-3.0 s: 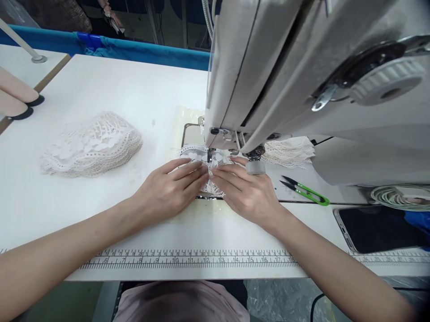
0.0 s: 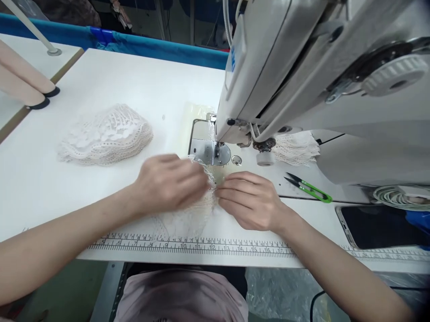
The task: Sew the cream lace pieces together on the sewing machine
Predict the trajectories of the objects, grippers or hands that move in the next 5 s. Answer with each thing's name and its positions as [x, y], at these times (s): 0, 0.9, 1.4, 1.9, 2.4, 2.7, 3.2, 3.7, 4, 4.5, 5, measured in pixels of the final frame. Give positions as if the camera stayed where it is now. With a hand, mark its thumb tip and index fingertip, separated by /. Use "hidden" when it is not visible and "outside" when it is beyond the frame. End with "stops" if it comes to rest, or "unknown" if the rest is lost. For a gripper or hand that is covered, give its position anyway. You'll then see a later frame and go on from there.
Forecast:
cream lace piece: [188, 211] [186, 200] [211, 196] [226, 205] [220, 202] [219, 203] [221, 206] [224, 207] [224, 217] [223, 191] [228, 192]
left hand: [207, 189]/[203, 186] [193, 151]/[185, 150] [198, 169]/[193, 170] [217, 190]/[213, 177] [211, 181]/[211, 179] [210, 180]/[208, 184] [209, 180]/[210, 187] [210, 180]/[219, 177] [220, 199]/[219, 206] [213, 177]/[215, 171] [214, 188]/[222, 179]
right hand: [221, 198]/[219, 205] [222, 209]/[222, 215] [230, 190]/[219, 188] [222, 181]/[223, 186] [221, 182]/[220, 176] [225, 184]/[221, 176] [227, 188]/[221, 182] [231, 196]/[217, 198] [238, 209]/[229, 212] [221, 167]/[217, 171] [228, 166]/[218, 156]

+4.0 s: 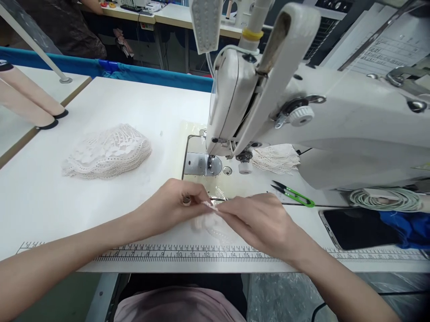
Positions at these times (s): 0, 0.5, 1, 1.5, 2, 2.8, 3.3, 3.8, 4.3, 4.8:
cream lace piece: [215, 220] [216, 199] [221, 199] [222, 198] [217, 196] [217, 185] [217, 180] [218, 175] [220, 171] [219, 170]
left hand: [212, 204]/[211, 211] [206, 186]/[208, 180] [207, 195]/[215, 187] [208, 192]/[215, 183] [207, 189]/[213, 180] [209, 187]/[213, 177] [209, 186]/[213, 175] [206, 187]/[214, 178] [210, 175]/[212, 175] [207, 171]/[210, 177]
right hand: [227, 211]/[219, 215] [214, 176]/[211, 180] [220, 175]/[211, 167] [228, 171]/[226, 160] [217, 181]/[215, 168] [220, 176]/[216, 163] [221, 174]/[217, 162] [214, 190]/[215, 181] [221, 174]/[220, 175] [221, 177]/[214, 176]

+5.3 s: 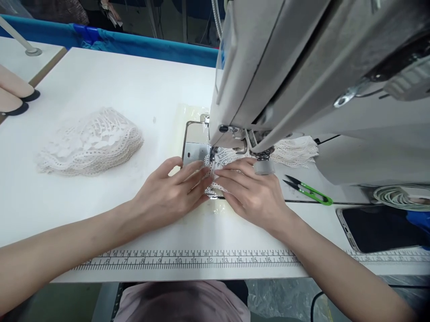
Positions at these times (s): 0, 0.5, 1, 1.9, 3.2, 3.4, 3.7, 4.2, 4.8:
cream lace piece: [220, 163] [222, 162] [221, 161] [220, 159] [220, 179] [221, 180] [201, 178] [203, 163] [204, 160]
left hand: [209, 191]/[215, 176] [210, 182]/[214, 169] [210, 184]/[209, 175] [210, 176]/[213, 167] [208, 183]/[204, 179] [204, 182]/[208, 173] [185, 159]/[194, 147] [207, 179]/[213, 167] [211, 185]/[215, 168]
right hand: [225, 182]/[215, 181] [225, 176]/[215, 174] [218, 182]/[216, 172] [220, 177]/[214, 166] [233, 162]/[227, 161] [246, 164]/[230, 165] [243, 177]/[220, 172] [228, 182]/[211, 176] [234, 178]/[217, 176]

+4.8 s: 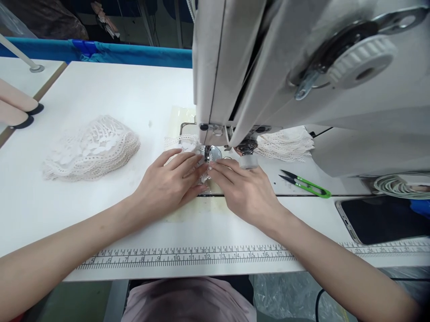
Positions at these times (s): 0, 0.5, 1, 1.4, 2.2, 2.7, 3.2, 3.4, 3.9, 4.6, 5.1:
cream lace piece: [198, 159] [197, 160] [194, 159] [197, 166] [199, 163] [196, 161] [196, 158] [196, 156] [194, 154] [192, 149] [188, 144]
left hand: [206, 183]/[210, 166] [197, 188]/[201, 177] [197, 175]/[198, 176] [207, 175]/[204, 161] [205, 168]/[204, 170] [199, 183]/[208, 175] [199, 179]/[208, 171] [200, 177]/[209, 169] [198, 175]/[208, 167] [198, 179]/[203, 171] [198, 172]/[205, 165]
right hand: [228, 175]/[212, 174] [223, 174]/[210, 171] [210, 171]/[205, 172] [212, 165]/[207, 166] [212, 169]/[208, 171] [212, 186]/[209, 178] [211, 185]/[208, 176] [211, 185]/[209, 174] [212, 181]/[209, 172] [212, 178]/[210, 166] [212, 175]/[210, 162]

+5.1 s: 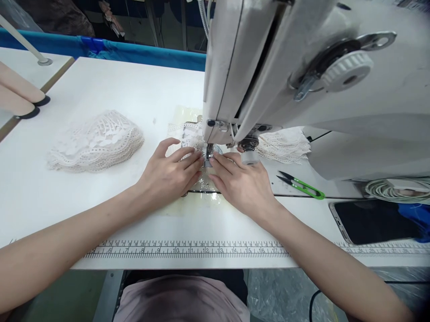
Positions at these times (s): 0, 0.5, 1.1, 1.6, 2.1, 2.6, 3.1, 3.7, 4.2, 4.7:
cream lace piece: [192, 141] [188, 137] [136, 230] [82, 138] [101, 136] stops
left hand: [201, 169]/[207, 163] [192, 158]/[196, 153] [102, 222]/[117, 221] [49, 115]/[64, 119] [68, 113]/[83, 104] [148, 132]/[157, 127] [121, 216]/[111, 213] [40, 245]/[47, 238] outside/[117, 270] [155, 256]/[122, 264]
right hand: [214, 172]/[212, 160] [217, 171]/[214, 161] [132, 228]/[133, 232] [89, 121]/[97, 127] [136, 128]/[137, 129] outside [212, 259]/[196, 259] [215, 260]/[199, 261] [214, 265]/[198, 268] [256, 221]/[240, 213]

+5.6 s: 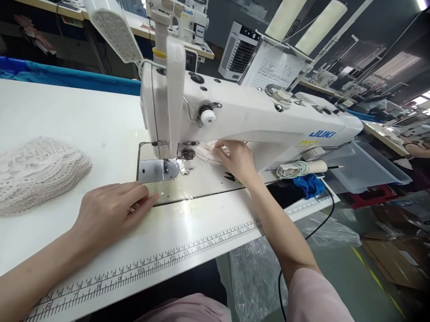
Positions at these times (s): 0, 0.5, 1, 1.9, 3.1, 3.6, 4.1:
cream lace piece: [212, 151] [160, 205] [145, 229] [149, 222] stops
left hand: [154, 195]/[144, 202] [152, 191]/[158, 193] [162, 206]/[160, 191] [153, 198]/[156, 194] [151, 198]/[154, 199] stops
right hand: [219, 150]/[215, 152] [178, 209]/[180, 213] [155, 211]/[151, 195] [169, 194]/[164, 190] [172, 196]/[162, 194] [172, 196]/[163, 193] [171, 198]/[162, 196]

